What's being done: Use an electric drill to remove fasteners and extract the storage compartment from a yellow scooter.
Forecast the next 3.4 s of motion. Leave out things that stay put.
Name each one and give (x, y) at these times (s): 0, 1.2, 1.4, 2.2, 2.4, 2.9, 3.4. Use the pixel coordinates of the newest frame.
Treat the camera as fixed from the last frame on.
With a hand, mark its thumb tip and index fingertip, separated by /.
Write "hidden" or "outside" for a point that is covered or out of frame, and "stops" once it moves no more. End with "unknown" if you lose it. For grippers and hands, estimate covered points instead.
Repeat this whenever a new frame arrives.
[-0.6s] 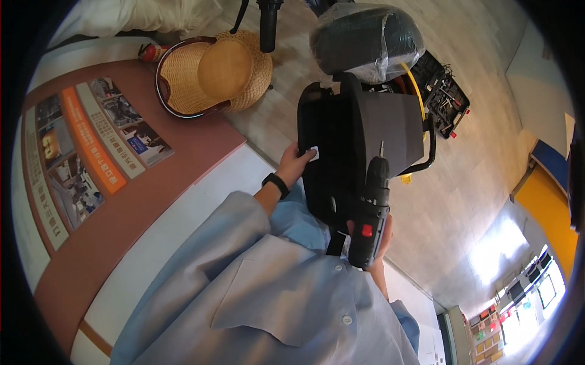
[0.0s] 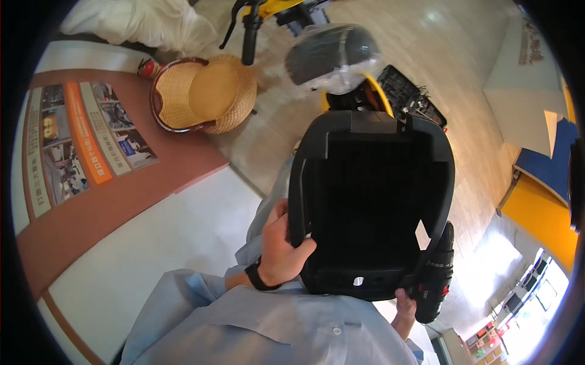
black plastic storage compartment: (367, 203) (436, 144) (451, 177) (529, 192) (537, 170) (509, 94) (475, 15)
black cordless electric drill: (436, 274) (390, 299) (396, 297) (492, 233) (502, 225) (513, 155) (507, 64)
left hand: (312, 237)/(312, 214) (413, 176)/(417, 175) (435, 203)/(432, 201) (523, 201)/(521, 199) (531, 177)/(529, 174) (508, 113)/(505, 117) (484, 34)/(479, 36)
right hand: (394, 286)/(415, 271) (392, 291)/(392, 293) (393, 292)/(390, 295) (491, 234)/(492, 233) (500, 226)/(500, 227) (509, 159)/(509, 159) (507, 65)/(506, 64)

